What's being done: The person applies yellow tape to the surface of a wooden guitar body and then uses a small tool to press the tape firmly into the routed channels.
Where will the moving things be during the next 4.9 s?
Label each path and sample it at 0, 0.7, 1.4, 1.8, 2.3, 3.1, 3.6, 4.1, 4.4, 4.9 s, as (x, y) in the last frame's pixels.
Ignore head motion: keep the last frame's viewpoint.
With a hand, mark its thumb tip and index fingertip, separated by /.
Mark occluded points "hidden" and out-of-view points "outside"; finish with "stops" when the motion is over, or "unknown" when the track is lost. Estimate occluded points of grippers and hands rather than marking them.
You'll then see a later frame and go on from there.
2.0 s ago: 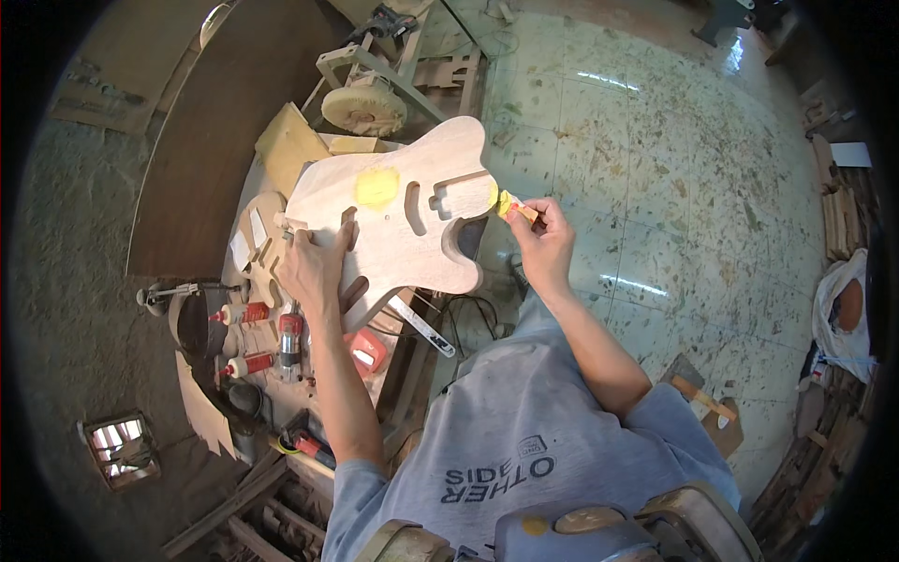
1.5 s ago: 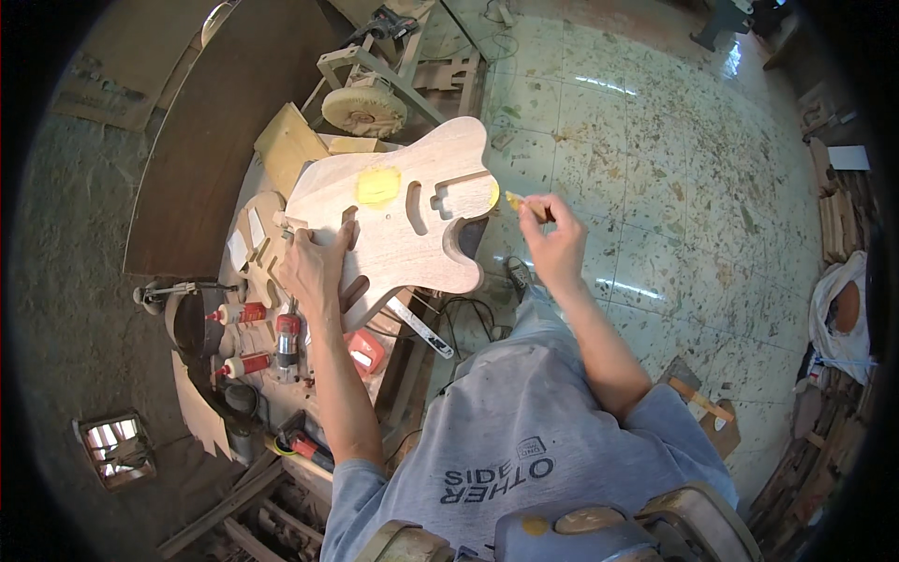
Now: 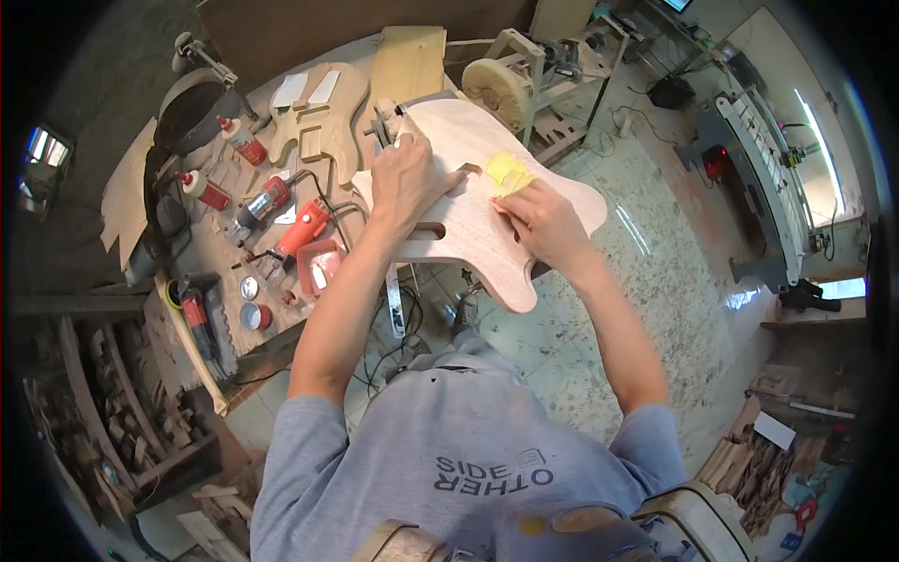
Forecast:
small red and yellow spreader card: (500, 201) (505, 223) (509, 183) (530, 181) (498, 221) (507, 167) (502, 204) (514, 186) (494, 210) (519, 185)
right hand: (510, 215)/(501, 206) (523, 227)/(510, 221) (519, 198)/(514, 201) (539, 177)/(536, 171) (511, 221)/(503, 214) (522, 170)/(513, 161) (513, 212)/(505, 206) (528, 201)/(513, 191) (516, 220)/(500, 215) (530, 186)/(524, 184)

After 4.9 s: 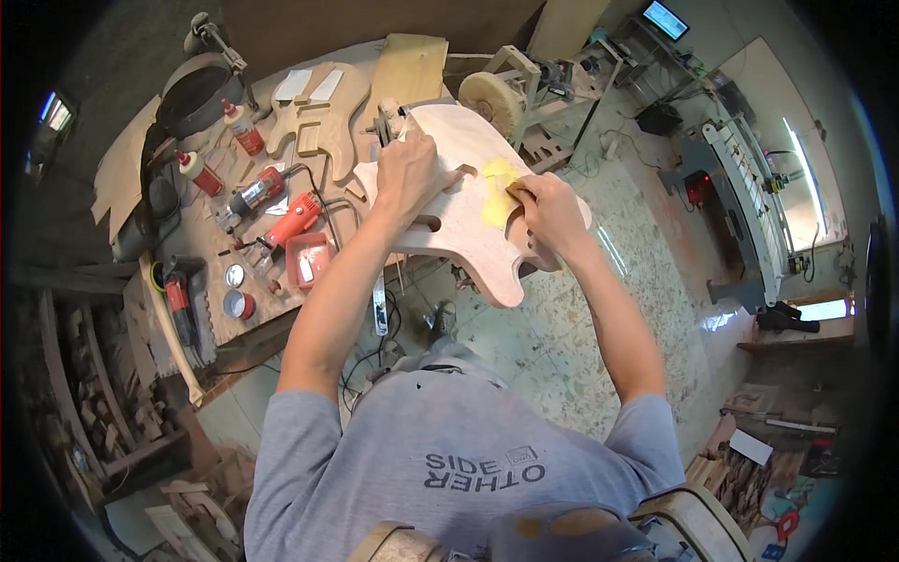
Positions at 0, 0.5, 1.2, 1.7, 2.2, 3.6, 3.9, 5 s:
small red and yellow spreader card: (511, 190) (503, 202) (508, 189) (500, 228) (500, 217) (500, 188) (498, 230) (501, 191)
right hand: (521, 192)/(516, 189) (513, 205)/(507, 200) (525, 197)/(510, 189) (519, 238)/(505, 229) (517, 226)/(504, 217) (517, 197)/(504, 188) (516, 234)/(504, 228) (505, 194)/(504, 191)

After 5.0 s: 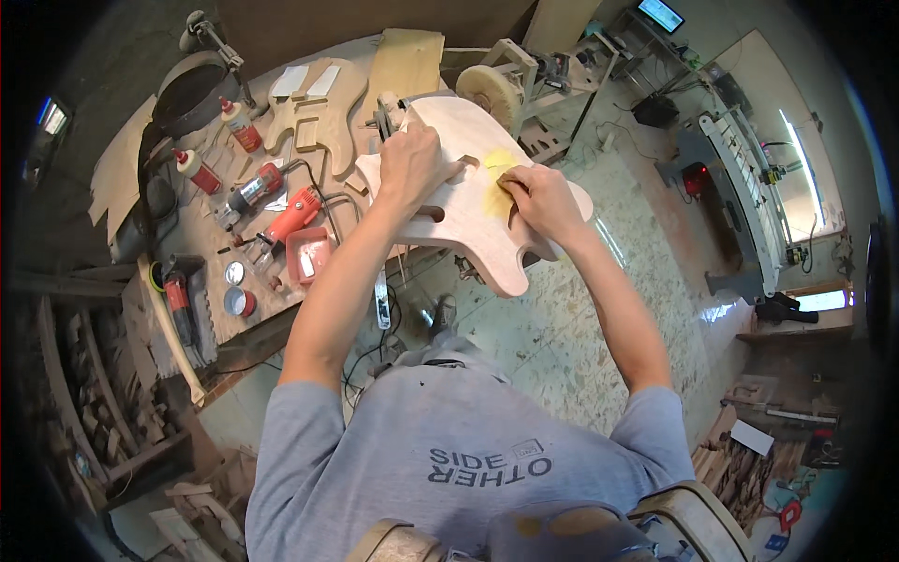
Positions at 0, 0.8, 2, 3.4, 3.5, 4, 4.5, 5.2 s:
small red and yellow spreader card: (503, 181) (499, 197) (509, 184) (500, 147) (503, 154) (626, 200) (528, 149) (486, 160)
left hand: (460, 167)/(423, 149) (464, 167)/(420, 143) (461, 167)/(420, 149) (457, 167)/(415, 144) (457, 168)/(415, 143) (456, 165)/(413, 141) (391, 196)/(350, 169) (373, 205)/(355, 205)
right hand: (507, 184)/(506, 181) (514, 214)/(500, 199) (525, 189)/(515, 180) (510, 147)/(500, 142) (514, 155)/(506, 152) (632, 194)/(625, 189) (530, 142)/(528, 141) (490, 148)/(484, 148)

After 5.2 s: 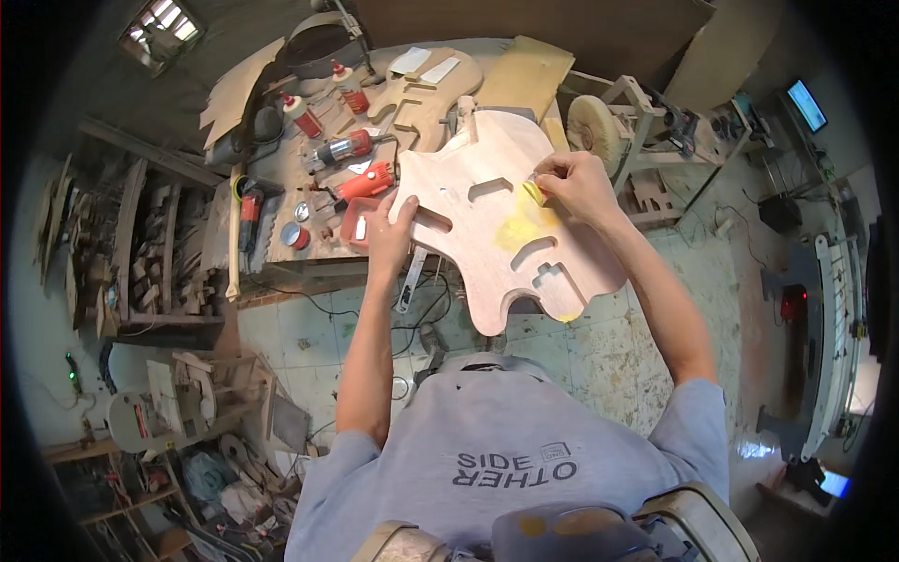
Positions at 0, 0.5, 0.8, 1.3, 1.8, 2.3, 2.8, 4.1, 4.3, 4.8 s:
pale wooden guitar body with yellow patches: (496, 216) (497, 213) (501, 213) (507, 212) (500, 192) (501, 200) (500, 216) (505, 246) stops
small red and yellow spreader card: (537, 191) (535, 188) (516, 198) (661, 192) (707, 296) (667, 336) (611, 334) (508, 320) stops
left hand: (414, 198)/(407, 192) (411, 194)/(404, 189) (417, 193)/(412, 188) (418, 166)/(426, 174) (424, 213)/(429, 209) (430, 224)/(437, 246) (394, 194)/(395, 215) (444, 278)/(455, 268) (447, 281)/(457, 272) (452, 289)/(457, 278)
right hand: (542, 179)/(540, 178) (541, 179)/(539, 174) (521, 185)/(520, 183) (670, 187)/(666, 186) (715, 305)/(713, 297) (677, 346)/(675, 343) (624, 344)/(622, 344) (504, 321)/(511, 327) (496, 320)/(504, 325) (500, 321)/(504, 327)

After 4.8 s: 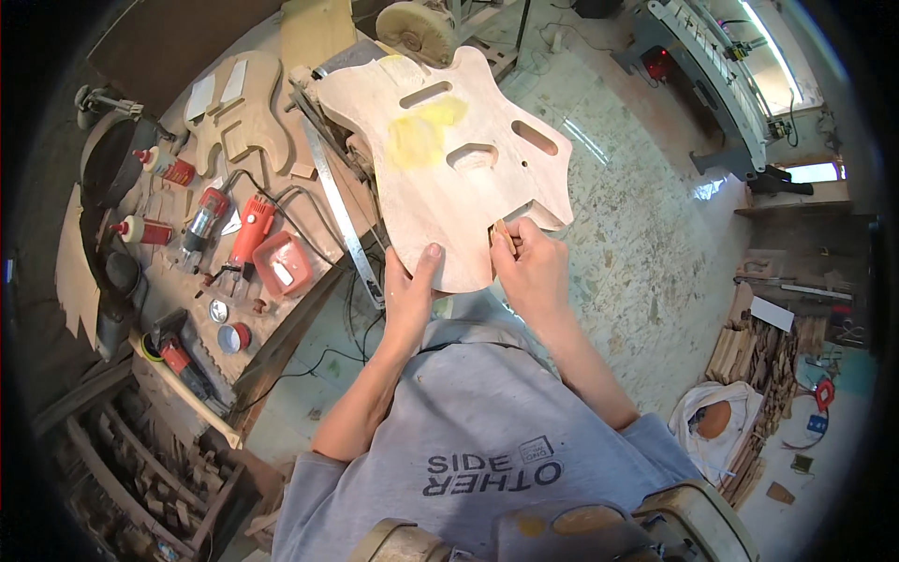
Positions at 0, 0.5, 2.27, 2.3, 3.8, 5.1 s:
small red and yellow spreader card: (503, 235) (532, 236) (378, 254) (378, 254) (383, 265) (377, 267)
left hand: (433, 243)/(419, 233) (420, 265)/(392, 256) (375, 265)/(377, 270) (374, 266)/(376, 271) (376, 278)/(377, 280) (372, 274)/(373, 280)
right hand: (497, 234)/(503, 237) (541, 229)/(533, 229) (501, 277)/(485, 230) (500, 278)/(484, 231) (512, 281)/(498, 233) (483, 292)/(475, 230)

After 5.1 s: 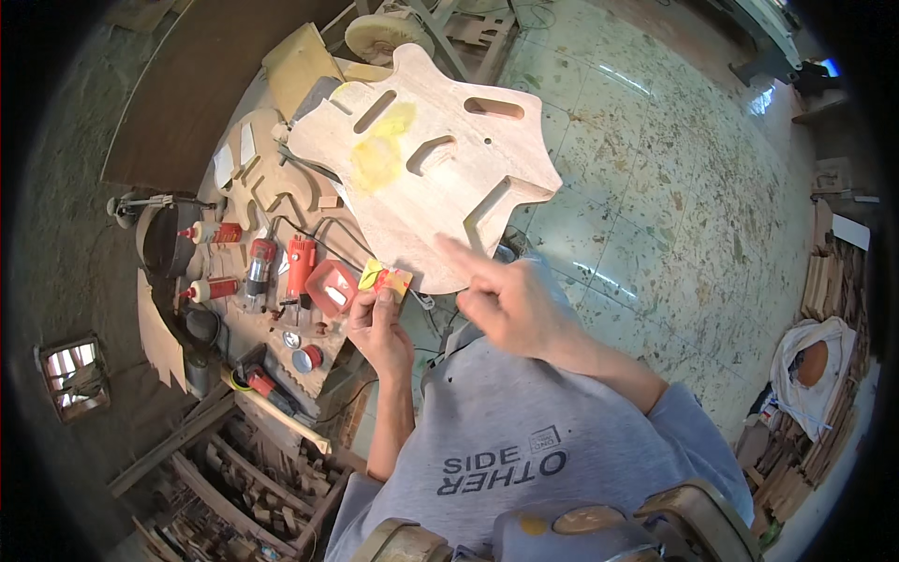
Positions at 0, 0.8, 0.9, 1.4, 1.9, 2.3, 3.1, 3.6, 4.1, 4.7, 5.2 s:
small red and yellow spreader card: (385, 281) (409, 274) (428, 275) (469, 271) (478, 275) (436, 247) (409, 189) (417, 188) stops
left hand: (381, 289)/(385, 294) (408, 290)/(410, 293) (422, 290)/(423, 294) (462, 281)/(463, 290) (472, 283)/(469, 295) (428, 254)/(431, 267) (406, 199)/(409, 210) (416, 197)/(416, 212) stops
right hand: (474, 288)/(455, 227) (524, 284)/(510, 239) (534, 280)/(521, 239) (516, 287)/(490, 243) (509, 295)/(482, 256) (562, 240)/(541, 212) (558, 212)/(514, 184) (545, 221)/(522, 178) (546, 217)/(528, 181) (540, 216)/(517, 180) (545, 220)/(530, 184)

